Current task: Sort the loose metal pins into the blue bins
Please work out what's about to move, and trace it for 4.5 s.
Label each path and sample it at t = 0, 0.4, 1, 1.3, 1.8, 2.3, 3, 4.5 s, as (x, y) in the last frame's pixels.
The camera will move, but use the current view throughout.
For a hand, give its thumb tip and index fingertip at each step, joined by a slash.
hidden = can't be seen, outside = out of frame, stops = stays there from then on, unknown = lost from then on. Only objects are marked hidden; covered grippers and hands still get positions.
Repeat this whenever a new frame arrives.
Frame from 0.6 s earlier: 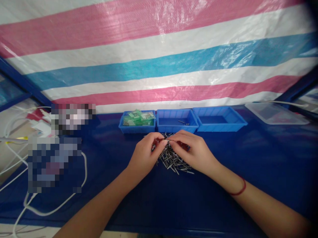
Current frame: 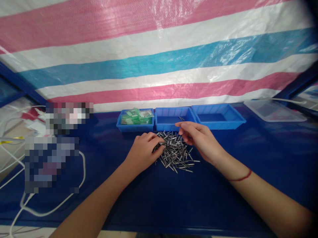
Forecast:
left hand: (162, 147)/(164, 144) (161, 147)/(161, 147) (160, 148)/(161, 148) (160, 146)/(159, 147) (163, 141)/(164, 143) (164, 142)/(165, 142) (163, 143)/(166, 145) (156, 145)/(154, 146)
right hand: (181, 125)/(176, 128) (176, 132)/(172, 134) (175, 134)/(171, 137) (174, 134)/(170, 137) (167, 146)/(164, 148) (166, 144)/(164, 145) (169, 145)/(168, 143) (172, 142)/(169, 139)

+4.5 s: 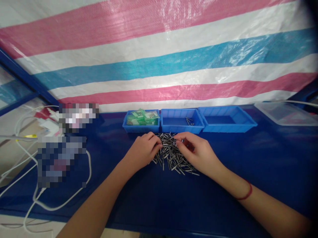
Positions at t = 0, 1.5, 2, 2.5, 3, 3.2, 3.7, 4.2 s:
small metal pin: hidden (171, 143) (185, 114) hidden hidden hidden hidden hidden
left hand: (162, 146)/(160, 147) (169, 146)/(166, 147) (169, 146)/(169, 140) (169, 148)/(169, 144) (168, 146)/(167, 148) (171, 148)/(170, 151) (176, 150)/(176, 145) (178, 150)/(179, 149)
right hand: (178, 143)/(175, 140) (177, 146)/(171, 144) (191, 117)/(186, 119) (187, 132)/(185, 130) (177, 143)/(175, 139) (174, 144)/(171, 145) (175, 144)/(173, 146) (175, 149)/(168, 145)

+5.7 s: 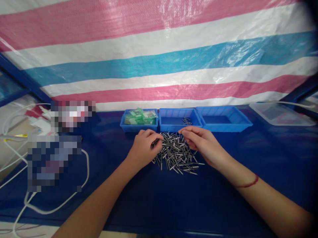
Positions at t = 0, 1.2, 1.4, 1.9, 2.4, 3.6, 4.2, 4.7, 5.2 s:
small metal pin: hidden (170, 140) (171, 142) (173, 143) (184, 115) hidden hidden hidden hidden
left hand: (160, 142)/(163, 140) (167, 141)/(169, 143) (171, 146)/(173, 148) (173, 148)/(170, 148) (162, 138)/(165, 133) (162, 143)/(161, 143) (167, 145)/(165, 144) (169, 144)/(169, 142) (168, 142)/(169, 141)
right hand: (182, 132)/(178, 134) (174, 145)/(171, 143) (175, 144)/(172, 141) (177, 146)/(172, 145) (188, 121)/(182, 122) (175, 142)/(169, 143) (173, 144)/(169, 141) (173, 145)/(170, 149) (173, 144)/(171, 147)

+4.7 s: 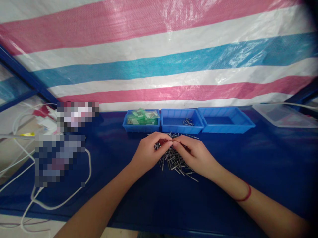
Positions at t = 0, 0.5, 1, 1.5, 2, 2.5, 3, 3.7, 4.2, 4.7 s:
small metal pin: (172, 141) (172, 140) (174, 145) (184, 122) (176, 121) (176, 121) hidden hidden hidden hidden
left hand: (171, 144)/(170, 142) (170, 142)/(170, 141) (173, 147)/(175, 149) (161, 137)/(166, 133) (168, 151)/(170, 150) (169, 149)/(168, 149) (169, 150)/(169, 150) (173, 146)/(173, 145) (174, 148)/(173, 148) (171, 144)/(167, 146)
right hand: (174, 144)/(172, 149) (175, 144)/(173, 147) (176, 150)/(176, 148) (187, 122)/(187, 114) (182, 133)/(183, 126) (179, 137)/(180, 130) (178, 137)/(179, 131) (176, 144)/(175, 142) (177, 148)/(173, 146) (177, 146)/(172, 145)

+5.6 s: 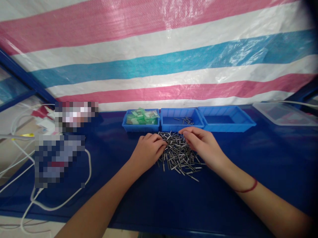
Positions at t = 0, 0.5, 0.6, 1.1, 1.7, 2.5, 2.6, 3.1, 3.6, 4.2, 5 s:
small metal pin: hidden hidden hidden hidden hidden hidden hidden (171, 143) (174, 143) (172, 143) (186, 118)
left hand: (166, 147)/(166, 146) (161, 143)/(164, 141) (160, 142)/(164, 140) (156, 153)/(157, 154) (163, 156)/(165, 156) (164, 151)/(164, 153) (162, 149)/(163, 151) (168, 145)/(169, 146) (171, 146)/(171, 145) (169, 144)/(170, 145) (166, 144)/(167, 140)
right hand: (183, 132)/(179, 134) (181, 134)/(177, 137) (181, 134)/(177, 138) (180, 136)/(176, 139) (180, 137)/(175, 140) (179, 138)/(175, 141) (179, 138)/(175, 141) (174, 146)/(168, 146) (172, 148)/(172, 153) (174, 146)/(176, 146) (189, 117)/(187, 125)

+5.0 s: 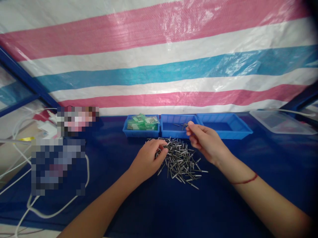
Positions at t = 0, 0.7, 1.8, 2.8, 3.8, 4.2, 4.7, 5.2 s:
left hand: (166, 151)/(167, 147) (159, 158)/(160, 158) (169, 153)/(169, 155) (163, 167)/(164, 167) (165, 166)/(162, 169) (168, 152)/(168, 154) (173, 155)/(173, 156) (174, 158)/(171, 159)
right hand: (188, 124)/(186, 132) (183, 143)/(181, 146) (171, 158)/(168, 161) (180, 150)/(176, 152) (176, 157)/(171, 159) (172, 156)/(171, 155) (174, 154)/(172, 153) (175, 157)/(170, 155)

